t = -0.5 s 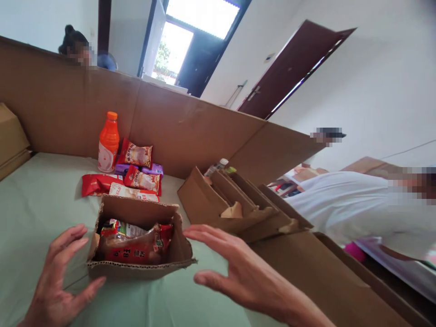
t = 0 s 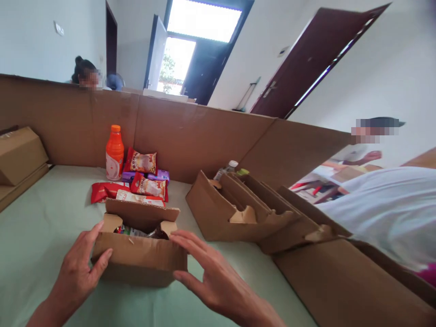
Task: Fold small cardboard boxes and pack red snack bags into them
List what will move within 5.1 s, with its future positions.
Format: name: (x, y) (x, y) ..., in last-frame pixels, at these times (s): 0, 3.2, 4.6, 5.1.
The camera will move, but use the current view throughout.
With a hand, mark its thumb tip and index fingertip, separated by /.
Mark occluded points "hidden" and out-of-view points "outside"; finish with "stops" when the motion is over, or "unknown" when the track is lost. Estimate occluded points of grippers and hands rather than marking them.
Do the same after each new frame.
small cardboard box: (217, 211) (221, 210) (141, 279) (143, 284)
left hand: (104, 248)/(102, 221) (162, 306)/(167, 290) (85, 308)/(96, 312) unknown
right hand: (177, 265)/(169, 233) (238, 224)/(234, 226) unknown

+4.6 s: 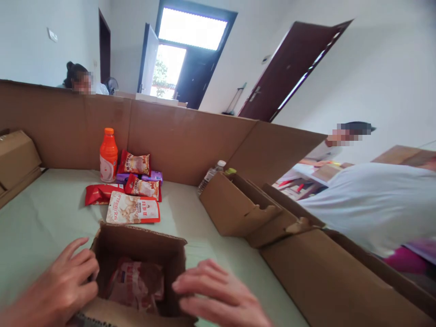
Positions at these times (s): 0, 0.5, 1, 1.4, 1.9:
small cardboard box: (136, 277) (136, 282) (135, 287) (134, 292) (135, 283)
red snack bag: (143, 188) (139, 185) (192, 154) (125, 266) (126, 280)

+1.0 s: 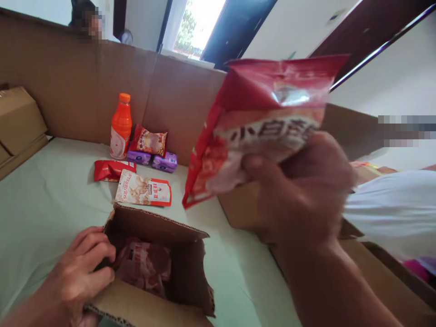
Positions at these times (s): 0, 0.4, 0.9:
red snack bag: (262, 127) (136, 251) (136, 262)
right hand: (236, 153)/(243, 157) (173, 260)/(162, 266) (159, 254)/(150, 249)

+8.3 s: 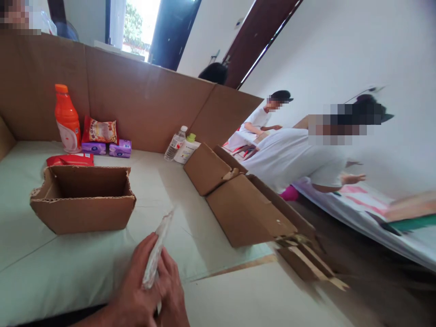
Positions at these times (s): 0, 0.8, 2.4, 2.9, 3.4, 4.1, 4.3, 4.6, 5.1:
small cardboard box: (85, 200) (85, 200) (85, 200) (88, 203) (85, 201) (87, 199) (84, 198) (91, 204) (89, 214)
white and red Three Squirrels pouch: (157, 250) (140, 278) hidden (91, 204) (94, 202) (94, 202) (94, 202) hidden hidden
right hand: (143, 289)/(153, 251) (164, 251)/(165, 236) unknown

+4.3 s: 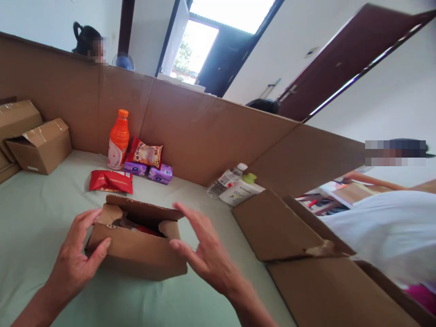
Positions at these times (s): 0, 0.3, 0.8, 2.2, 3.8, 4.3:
small cardboard box: (138, 240) (137, 241) (129, 249) outside outside outside
small cardboard box: (286, 227) (286, 227) (286, 227) (286, 227) (268, 221) (136, 259)
left hand: (103, 235)/(101, 211) (106, 235)/(125, 222) (94, 287)/(108, 257) outside (114, 267)/(126, 241) (106, 293)/(91, 223)
right hand: (173, 244)/(175, 210) (166, 255)/(154, 235) (163, 241)/(155, 230) (115, 248)/(113, 241) (266, 213)/(260, 213) (163, 295)/(151, 308)

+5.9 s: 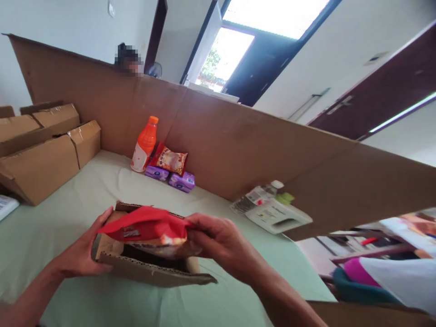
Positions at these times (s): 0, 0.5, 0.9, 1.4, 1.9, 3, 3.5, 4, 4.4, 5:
small cardboard box: (150, 254) (144, 245) (144, 238) (153, 240) (151, 241) (109, 148) stops
small cardboard box: (354, 315) (354, 315) (354, 315) (354, 315) (354, 315) (354, 315) (354, 315) outside (193, 238) (159, 215)
red snack bag: (149, 231) (136, 250) (145, 241) (148, 238) hidden hidden hidden hidden hidden hidden
left hand: (114, 266)/(112, 209) (115, 270)/(113, 209) (115, 262)/(114, 208) (117, 249)/(122, 220) (114, 240)/(123, 213) (106, 154)/(99, 145) unknown
right hand: (183, 231)/(180, 239) (167, 252)/(161, 259) (169, 228)/(164, 232) (183, 279)/(177, 246) (178, 265)/(172, 238) (149, 242)/(145, 234) (235, 251)/(237, 233) outside (201, 263)/(192, 266) (177, 164)/(174, 155)

